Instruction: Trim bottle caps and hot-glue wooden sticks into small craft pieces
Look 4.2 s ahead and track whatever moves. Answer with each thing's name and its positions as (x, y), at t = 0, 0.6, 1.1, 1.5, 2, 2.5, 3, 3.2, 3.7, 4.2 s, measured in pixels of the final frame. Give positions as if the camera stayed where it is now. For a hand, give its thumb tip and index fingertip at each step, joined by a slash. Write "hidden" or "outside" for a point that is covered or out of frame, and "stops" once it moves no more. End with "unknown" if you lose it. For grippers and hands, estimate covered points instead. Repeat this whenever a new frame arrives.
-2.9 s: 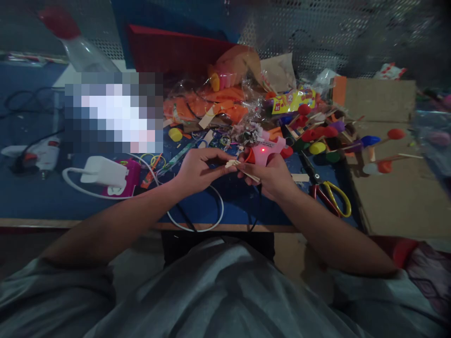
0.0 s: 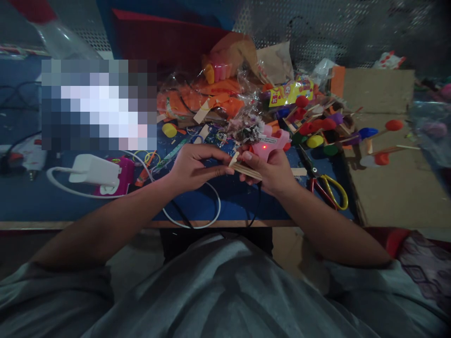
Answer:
pink hot glue gun: (267, 146) (268, 146) (267, 146) (269, 147) (275, 144) (275, 143) (272, 144) (272, 144) (277, 143) (271, 144)
small wooden stick panel: (234, 160) (232, 156) (233, 155) (233, 152) (204, 126) (229, 141) (237, 164) (239, 167) (204, 122) (194, 122)
left hand: (238, 180)/(232, 166) (238, 178)/(231, 168) (237, 177)/(231, 167) (235, 175)/(230, 164) (224, 150)/(216, 146) (230, 155)/(223, 164) (238, 166)/(233, 177) (238, 174)/(238, 179) (215, 135)/(210, 131) (211, 137)/(205, 122)
right hand: (238, 152)/(241, 156) (240, 150)/(239, 160) (240, 150)/(240, 159) (238, 158)/(244, 152) (237, 162)/(250, 150) (235, 157)/(249, 150) (234, 164)/(247, 150) (234, 164)/(247, 149) (236, 165)/(251, 153) (233, 169)/(248, 158)

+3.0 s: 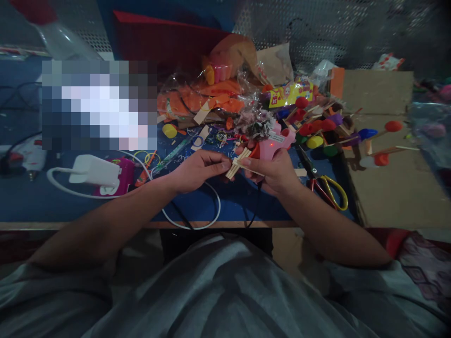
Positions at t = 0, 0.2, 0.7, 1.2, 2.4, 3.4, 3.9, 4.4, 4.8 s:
small wooden stick panel: (237, 164) (239, 167) (205, 122) (195, 122) stops
small wooden stick panel: (250, 169) (252, 171) (246, 166) (243, 167) (240, 169) stops
left hand: (238, 167)/(233, 177) (238, 174)/(238, 180) (215, 136)/(210, 131) (211, 137)/(205, 123) stops
right hand: (234, 164)/(247, 151) (234, 165)/(247, 150) (236, 166)/(251, 154) (233, 170)/(249, 158) (231, 169)/(251, 161) stops

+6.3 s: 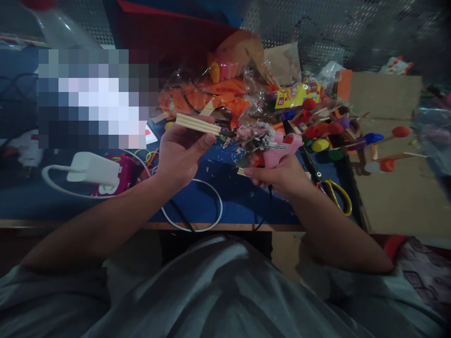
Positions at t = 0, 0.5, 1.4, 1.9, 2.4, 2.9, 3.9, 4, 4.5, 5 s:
pink hot glue gun: (276, 150) (275, 150) (291, 146) (288, 150) stops
small wooden stick panel: (197, 124) (196, 124) (225, 149) (228, 154) (229, 157) (231, 157) (232, 161) stops
small wooden stick panel: (246, 173) (246, 172) (248, 163) stops
left hand: (218, 135)/(211, 125) (217, 134)/(209, 127) (243, 169)/(233, 154) (242, 170)/(236, 157) (243, 171)/(238, 159) (242, 170)/(233, 163) stops
right hand: (236, 175)/(253, 164) (236, 176)/(252, 162) (243, 161)/(257, 154) (242, 165)/(258, 155) (242, 166)/(259, 162) stops

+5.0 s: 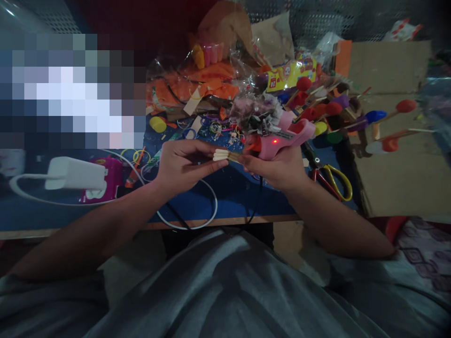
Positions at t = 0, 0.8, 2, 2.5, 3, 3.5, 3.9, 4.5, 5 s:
pink hot glue gun: (278, 140) (278, 140) (269, 127) (267, 129) (266, 132) stops
small wooden stick panel: (221, 155) (221, 155) (235, 132) (233, 137) (228, 140) (225, 147) (225, 151) (225, 152) (225, 144)
small wooden stick panel: (237, 158) (238, 158) (250, 156) (249, 160) (246, 163) (244, 166) (243, 168) (244, 168) (243, 164)
left hand: (231, 166)/(222, 158) (232, 167)/(224, 156) (231, 165)/(228, 147) (232, 166)/(225, 151) (237, 175)/(226, 156) (236, 181)/(229, 163) (237, 180)/(230, 165) (237, 181)/(229, 165) (236, 176)/(229, 158)
right hand: (230, 159)/(247, 151) (230, 159)/(249, 150) (236, 150)/(247, 136) (235, 153)/(244, 139) (232, 158)/(242, 142) (229, 162)/(239, 148) (228, 164)/(239, 148) (226, 163)/(239, 148) (227, 156)/(239, 147)

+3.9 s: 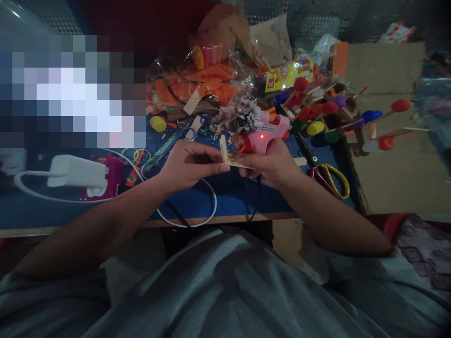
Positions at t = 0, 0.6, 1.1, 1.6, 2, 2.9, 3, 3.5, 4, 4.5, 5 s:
pink hot glue gun: (264, 134) (263, 135) (264, 132) (259, 134) (266, 126) (262, 130) (260, 131) (258, 134) (256, 136) (255, 137) (257, 134)
small wooden stick panel: (224, 149) (224, 150) (224, 142) (219, 141) (202, 127) (203, 133) (203, 135) (217, 139) (223, 143) (222, 143) (227, 142)
small wooden stick panel: (242, 165) (242, 166) (242, 162) (240, 161) (210, 161) (208, 160) (207, 161) (211, 165) (213, 169) (213, 172) (226, 173)
left hand: (236, 178)/(229, 163) (236, 178)/(228, 163) (235, 174)/(228, 156) (236, 168)/(225, 156) (220, 142)/(221, 143) (223, 146)/(222, 138) (222, 147)/(223, 136) (232, 161)/(224, 145) (238, 167)/(224, 152) (239, 166)/(225, 156) (233, 158)/(223, 154)
right hand: (227, 161)/(238, 146) (225, 160)/(237, 147) (225, 153)/(237, 145) (225, 150)/(234, 144) (238, 133)/(243, 130) (230, 142)/(240, 131) (229, 145)/(239, 133) (225, 150)/(236, 137) (220, 159)/(229, 147) (219, 157)/(230, 148) (221, 153)/(233, 145)

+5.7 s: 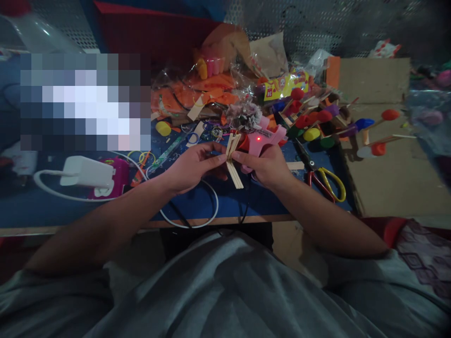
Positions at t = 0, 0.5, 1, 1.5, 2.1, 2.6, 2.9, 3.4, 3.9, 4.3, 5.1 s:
pink hot glue gun: (260, 139) (260, 138) (261, 138) (260, 142) (265, 138) (274, 133) (264, 138) (249, 147) (244, 150) (276, 120) (279, 154)
small wooden stick panel: (233, 146) (233, 144) (232, 143) (236, 150) (240, 145) (247, 137) (240, 144) (230, 154) (226, 158) (207, 138) (208, 139)
small wooden stick panel: (235, 175) (234, 174) (233, 173) (235, 176) (228, 169) (225, 172) (225, 177) stops
left hand: (234, 158)/(226, 157) (236, 159)/(230, 156) (238, 164)/(229, 158) (235, 175)/(226, 154) (232, 175)/(227, 150) (226, 171)/(224, 148) (223, 149)/(225, 145) (236, 160)/(228, 156) (236, 163)/(224, 163) (214, 139)/(208, 140) (215, 139)/(205, 138)
right hand: (226, 156)/(235, 147) (227, 154)/(235, 145) (225, 159)/(232, 147) (221, 156)/(230, 151) (227, 149)/(236, 144) (235, 142)/(244, 137) (226, 150)/(235, 143) (216, 163)/(230, 149) (212, 171)/(228, 157) (258, 120)/(256, 125) (270, 158)/(277, 152)

